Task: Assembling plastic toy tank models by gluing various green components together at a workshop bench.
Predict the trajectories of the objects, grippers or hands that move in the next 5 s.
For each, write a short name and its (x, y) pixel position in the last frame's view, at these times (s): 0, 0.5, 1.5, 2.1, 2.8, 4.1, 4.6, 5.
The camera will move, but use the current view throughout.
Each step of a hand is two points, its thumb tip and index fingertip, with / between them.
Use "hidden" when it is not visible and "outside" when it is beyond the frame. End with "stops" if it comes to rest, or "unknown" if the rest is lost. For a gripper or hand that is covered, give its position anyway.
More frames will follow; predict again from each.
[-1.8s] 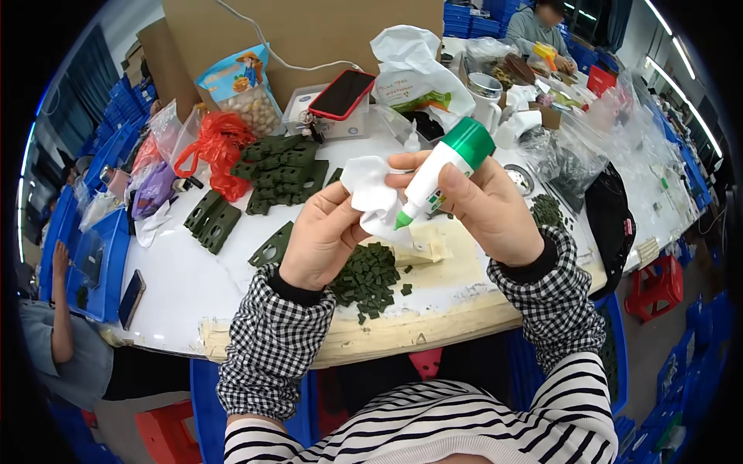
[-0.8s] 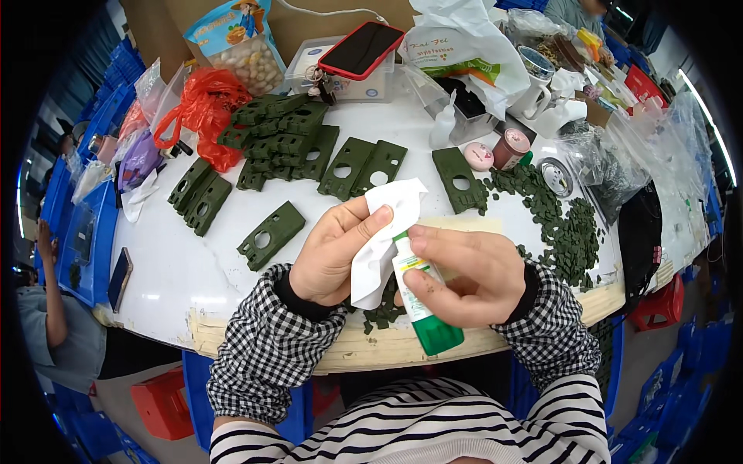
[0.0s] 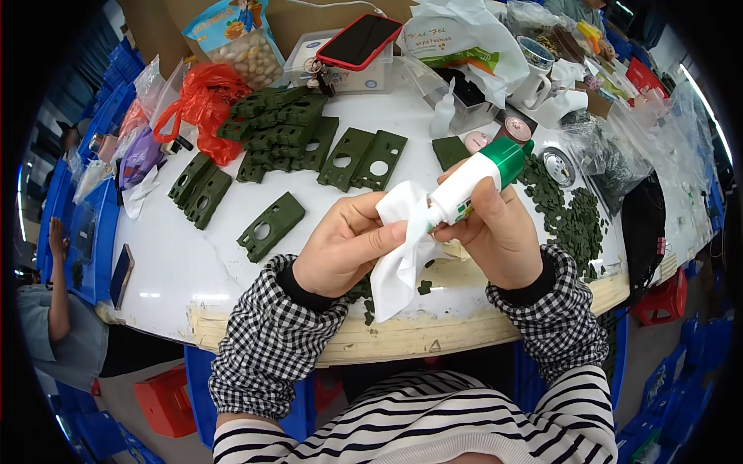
white and green glue bottle: (476, 180) (493, 174) (605, 139) (605, 118) (537, 173) (525, 174) stops
white tissue: (401, 246) (390, 242) (566, 113) (553, 118) stops
green plastic tank hull plate: (271, 226) (271, 226) (271, 226) (275, 221) (429, 200) (432, 210) stops
left hand: (400, 228)/(428, 209) (398, 221)/(404, 188) (260, 137)/(269, 129) (270, 246)/(256, 207) (413, 236)/(406, 174) (416, 244)/(409, 181) (417, 246)/(409, 182) (412, 253)/(406, 184)
right hand: (489, 176)/(442, 177) (516, 174)/(455, 172) (609, 135)/(596, 125) (610, 115)/(595, 108) (535, 182)/(520, 155) (520, 183)/(511, 156) (533, 178)/(513, 153) (524, 182)/(510, 154)

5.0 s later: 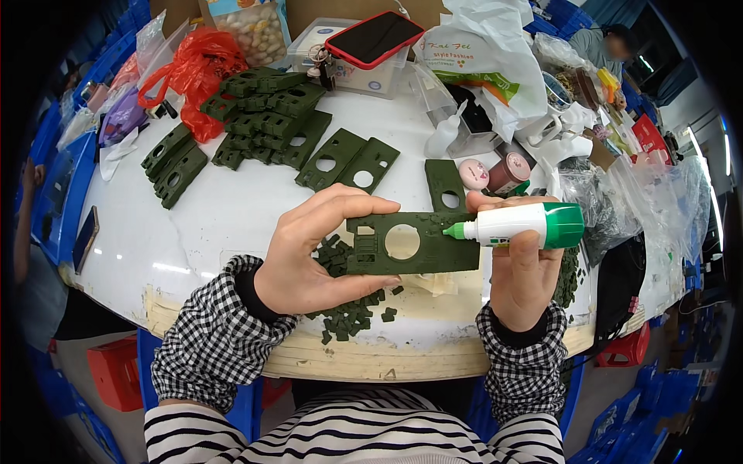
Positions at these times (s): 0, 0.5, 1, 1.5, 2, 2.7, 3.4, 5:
white and green glue bottle: (520, 225) (520, 226) (543, 222) (498, 239) (480, 253) (478, 254) hidden (499, 232)
green plastic tank hull plate: (412, 242) (412, 242) (409, 233) (408, 293) (412, 306) (411, 308) (409, 309) hidden
left hand: (382, 281)/(390, 209) (382, 281)/(390, 210) (385, 274)/(375, 173) (395, 284)/(421, 219) (397, 295)/(427, 236) (395, 302)/(422, 239) (396, 295)/(422, 237) unknown
right hand: (519, 238)/(510, 200) (519, 238)/(509, 203) (584, 230)/(529, 201) (490, 263)/(483, 214) (457, 280)/(462, 231) (463, 279)/(462, 231) unknown

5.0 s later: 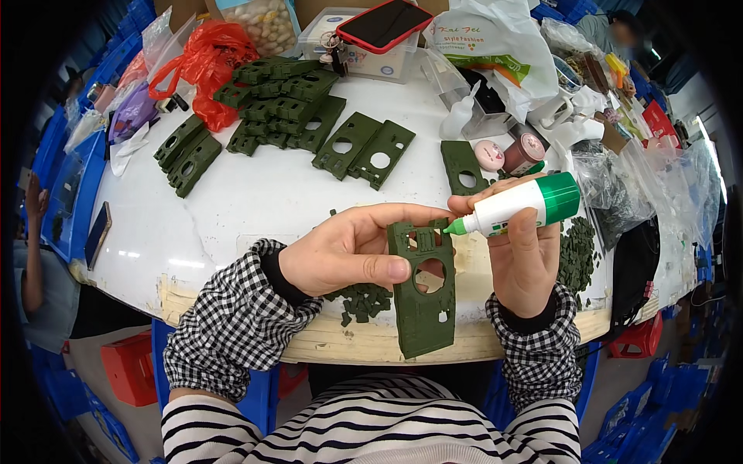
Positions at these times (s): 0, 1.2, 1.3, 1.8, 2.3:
white and green glue bottle: (519, 205) (518, 208) (518, 208) (538, 193) (537, 187)
green plastic tank hull plate: hidden (423, 287) (423, 286) (307, 234) (261, 187)
right hand: (523, 214)/(491, 186) (524, 217)/(489, 192) (524, 217)/(489, 192) (563, 189)/(516, 177) (556, 181)/(518, 165)

